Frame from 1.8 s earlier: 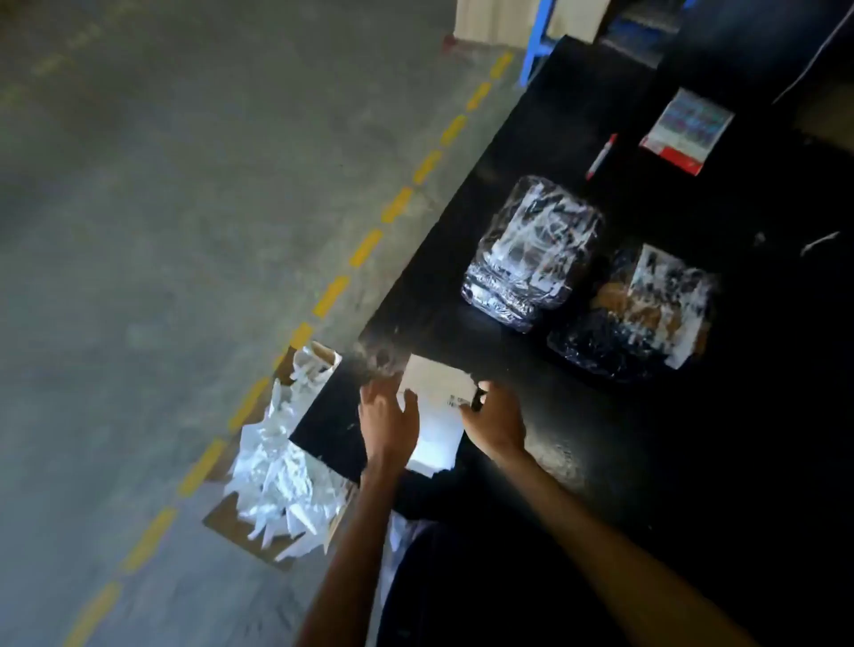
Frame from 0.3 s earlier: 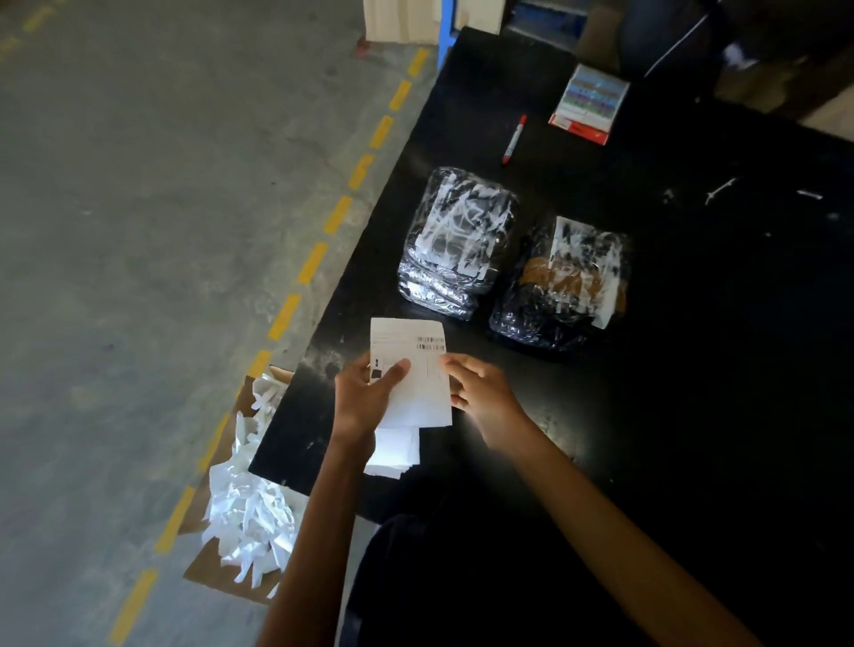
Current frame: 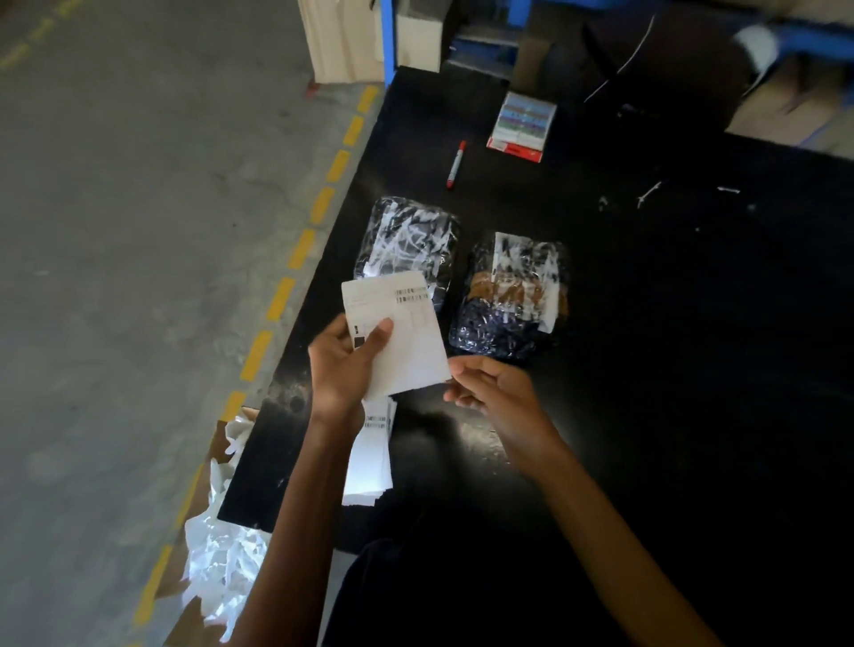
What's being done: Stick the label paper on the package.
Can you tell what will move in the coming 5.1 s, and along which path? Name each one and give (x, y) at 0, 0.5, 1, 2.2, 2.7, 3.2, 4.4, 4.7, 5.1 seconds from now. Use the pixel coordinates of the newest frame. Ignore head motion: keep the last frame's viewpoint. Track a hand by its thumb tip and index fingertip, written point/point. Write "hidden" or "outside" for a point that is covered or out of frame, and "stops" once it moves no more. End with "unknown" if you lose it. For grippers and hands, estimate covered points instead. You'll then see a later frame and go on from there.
white shipping label: (398, 334) (467, 306) (491, 304) (521, 345) (560, 364) (586, 385) (498, 277) (502, 209) (483, 287)
white label backing sheet: hidden hidden hidden hidden hidden hidden (603, 354) (659, 378) (597, 427)
left hand: (387, 323)/(377, 312) (458, 290)/(443, 272) (482, 284)/(462, 265) (520, 334)/(509, 329) (573, 334)/(507, 305) (589, 351)/(594, 341) (460, 202)/(455, 209) (439, 163)/(440, 169) (423, 241)/(425, 247)
right hand: (454, 368)/(443, 366) (515, 369)/(507, 364) (537, 358)/(531, 354) (563, 348)/(560, 336) (584, 342)/(572, 332) (594, 350)/(591, 349) (602, 367)/(604, 378) (671, 393)/(657, 404) (586, 427)/(600, 423)

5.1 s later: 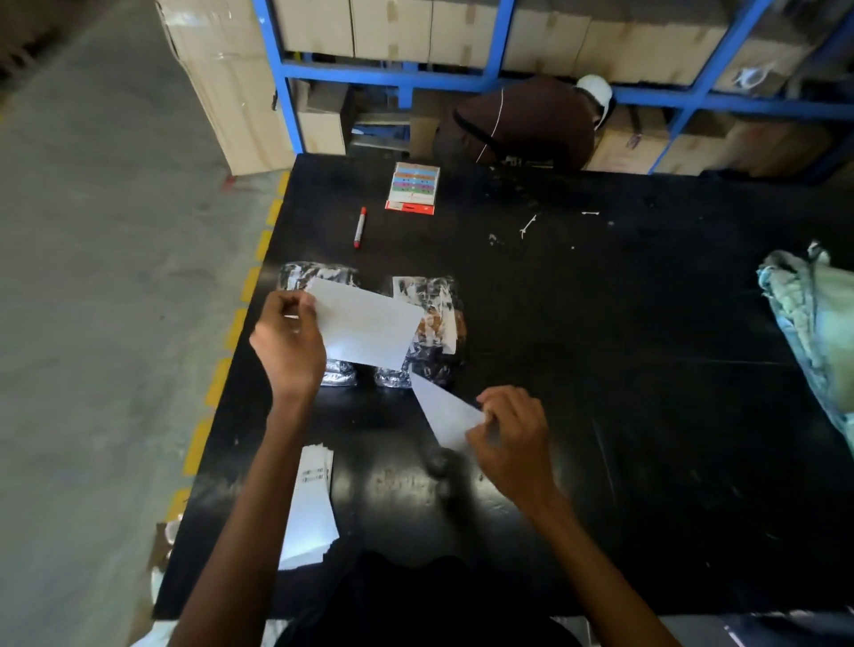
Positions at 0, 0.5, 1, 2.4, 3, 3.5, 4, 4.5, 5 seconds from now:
white shipping label: (363, 324) (354, 419) (372, 417) (462, 308) (439, 300) (420, 313) stops
white label backing sheet: (446, 412) (403, 506) (394, 522) (386, 540) stops
left hand: (300, 295)/(305, 301) (307, 390)/(309, 396) (332, 387)/(335, 389) (447, 388)/(437, 362) (410, 301)/(404, 309) (393, 304)/(391, 315) (396, 302)/(391, 310) (410, 305)/(400, 277) (416, 307)/(390, 276)
right hand: (480, 427)/(487, 421) (412, 563)/(403, 543) (393, 526)/(387, 526) (477, 293)/(476, 285) (454, 293)/(449, 282) (433, 305)/(444, 288) (432, 301)/(446, 283) (432, 301)/(428, 278) (432, 301)/(448, 271)

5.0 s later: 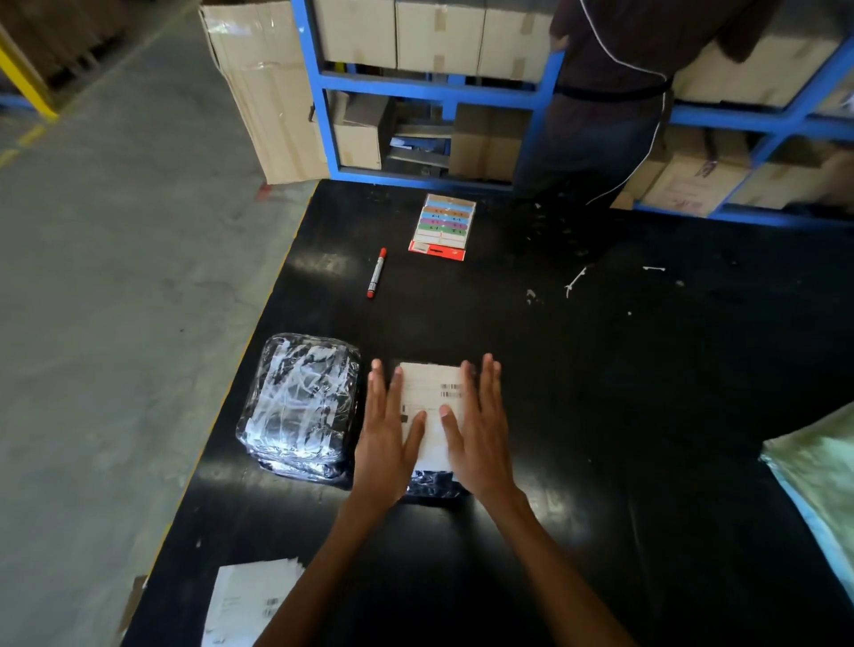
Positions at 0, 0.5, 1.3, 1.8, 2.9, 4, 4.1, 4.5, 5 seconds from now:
white shipping label: (431, 415) (465, 400) (631, 449) (638, 452) stops
black wrapped package with brown tape: (431, 420) (463, 403) (623, 453) (635, 456) stops
white shipping label: hidden hidden hidden hidden (253, 641) (378, 508) (413, 484) (509, 452) (523, 477)
left hand: (425, 412)/(395, 367) (448, 393)/(411, 352) (614, 457)/(579, 421) (535, 532)/(529, 499) outside/(220, 642) (365, 501)/(334, 453) (400, 476)/(368, 425) (491, 448)/(454, 393) (503, 458)/(474, 412)
right hand: (447, 403)/(470, 363) (479, 396)/(516, 366) (647, 442)/(673, 425) (561, 492)/(570, 463) (275, 638)/(287, 646) (419, 560)/(412, 540) (471, 562)/(459, 545) (567, 564)/(561, 551) (575, 571)/(562, 551)

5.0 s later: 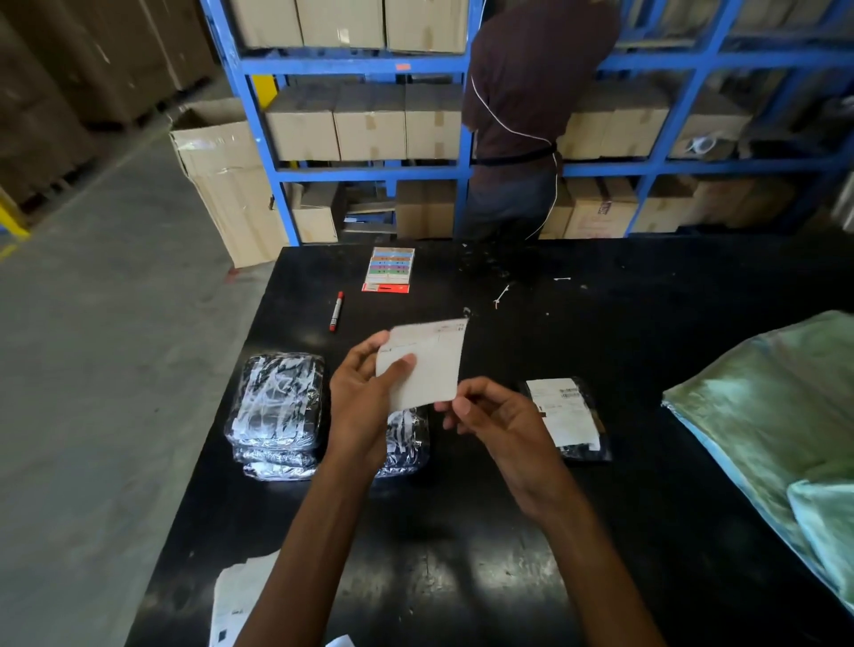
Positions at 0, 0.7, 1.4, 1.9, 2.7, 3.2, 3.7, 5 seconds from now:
white shipping label: (422, 363) (470, 381) (444, 455) (376, 411) (359, 471) (356, 500) (384, 475) (272, 388)
white label backing sheet: hidden hidden hidden (464, 420) (412, 599) (392, 624) (413, 615) (413, 615)
left hand: (411, 359)/(391, 337) (435, 391)/(438, 392) (403, 419)/(421, 427) (335, 395)/(341, 408) (309, 453)/(320, 460) (313, 483)/(325, 492) (369, 476)/(369, 484) (246, 390)/(245, 404)
right hand: (454, 403)/(450, 400) (460, 395)/(448, 393) (438, 431)/(438, 439) (523, 423)/(504, 439) (421, 571)/(428, 572) (414, 610)/(421, 618) (403, 421)/(399, 445) (292, 375)/(299, 374)

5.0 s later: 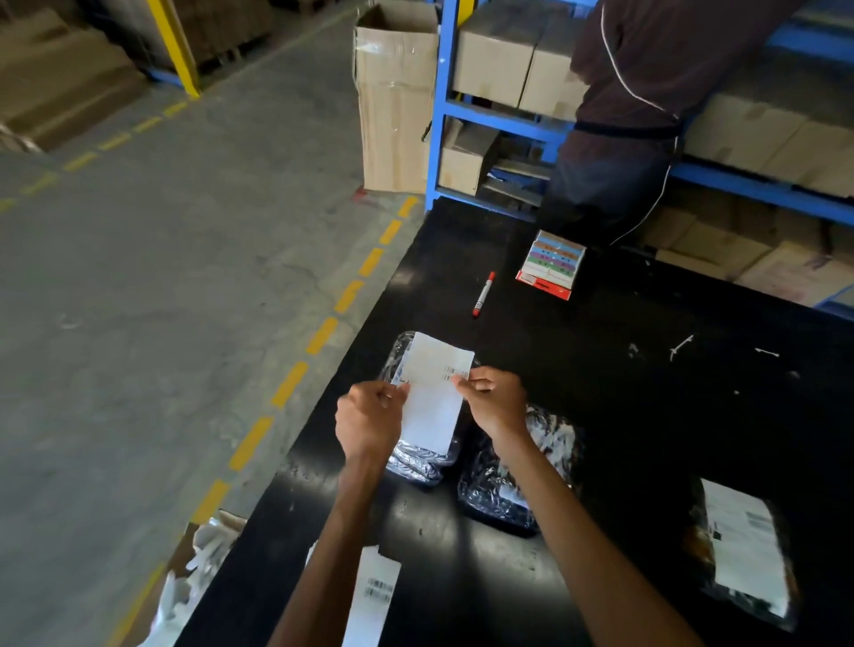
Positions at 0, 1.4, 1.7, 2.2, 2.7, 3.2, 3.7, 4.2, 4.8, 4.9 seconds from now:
white shipping label: (432, 392) (426, 393) (425, 391) (503, 375) (668, 467) (638, 498) (641, 519) stops
black plastic-wrapped package: (427, 398) (427, 398) (427, 396) (504, 377) (660, 468) (633, 500) (636, 511) stops
white shipping label: (363, 598) (363, 598) (363, 598) (363, 598) (363, 598) (363, 598) (363, 598) (363, 598) (342, 606) (343, 606)
left hand: (404, 382)/(396, 395) (420, 379)/(419, 342) (418, 376)/(387, 346) (487, 357)/(452, 316) (652, 455)/(615, 410) (622, 492)/(587, 453) (622, 563)/(616, 513) outside/(326, 615) (328, 631)/(303, 604) (326, 629)/(303, 603)
right hand: (452, 380)/(458, 381) (436, 389)/(448, 354) (434, 396)/(484, 377) (521, 377)/(572, 353) (692, 466)/(732, 452) (666, 500)/(699, 476) (640, 558)/(661, 515) outside/(405, 623) (366, 622)/(367, 616) (360, 618)/(366, 607)

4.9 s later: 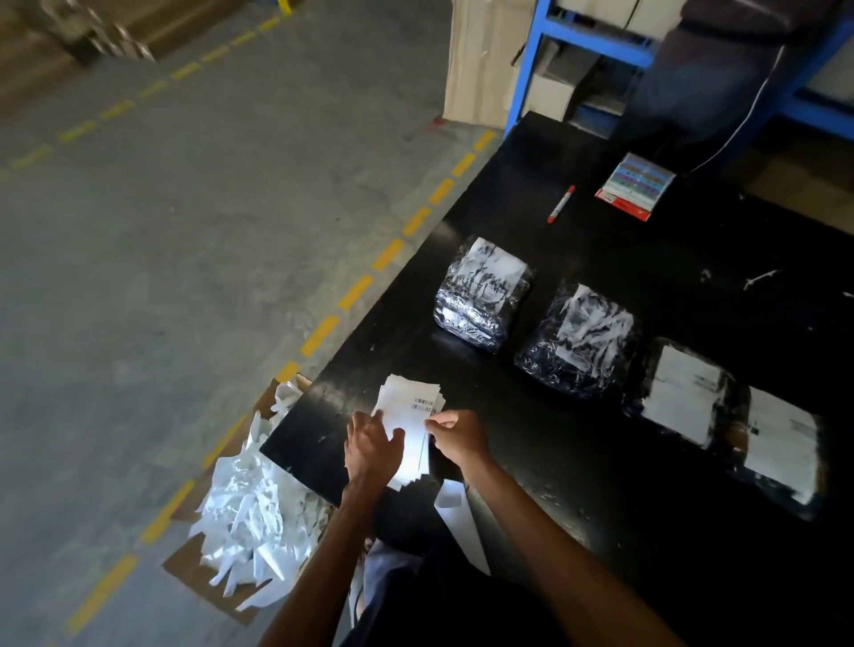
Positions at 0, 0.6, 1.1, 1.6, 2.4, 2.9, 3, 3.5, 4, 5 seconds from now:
white shipping label: (407, 427) (409, 425) (450, 393) (643, 303) (707, 288) (732, 343) (734, 348) (734, 351) (725, 361) (733, 408)
left hand: (398, 428)/(380, 411) (396, 430)/(384, 412) (428, 376)/(424, 385) (653, 290)/(645, 285) (718, 267)/(708, 257) (752, 328)/(758, 331) (759, 334)/(762, 341) (744, 332)/(726, 337) (751, 347)/(745, 362) (725, 361)/(724, 397)
right hand: (425, 426)/(429, 424) (434, 425)/(436, 428) (482, 401)/(480, 402) (722, 367)/(708, 357) (778, 377)/(772, 373) (842, 376)/(816, 362) (835, 367)/(820, 358) outside/(838, 379) (813, 385)/(802, 359) (772, 397)/(770, 396)

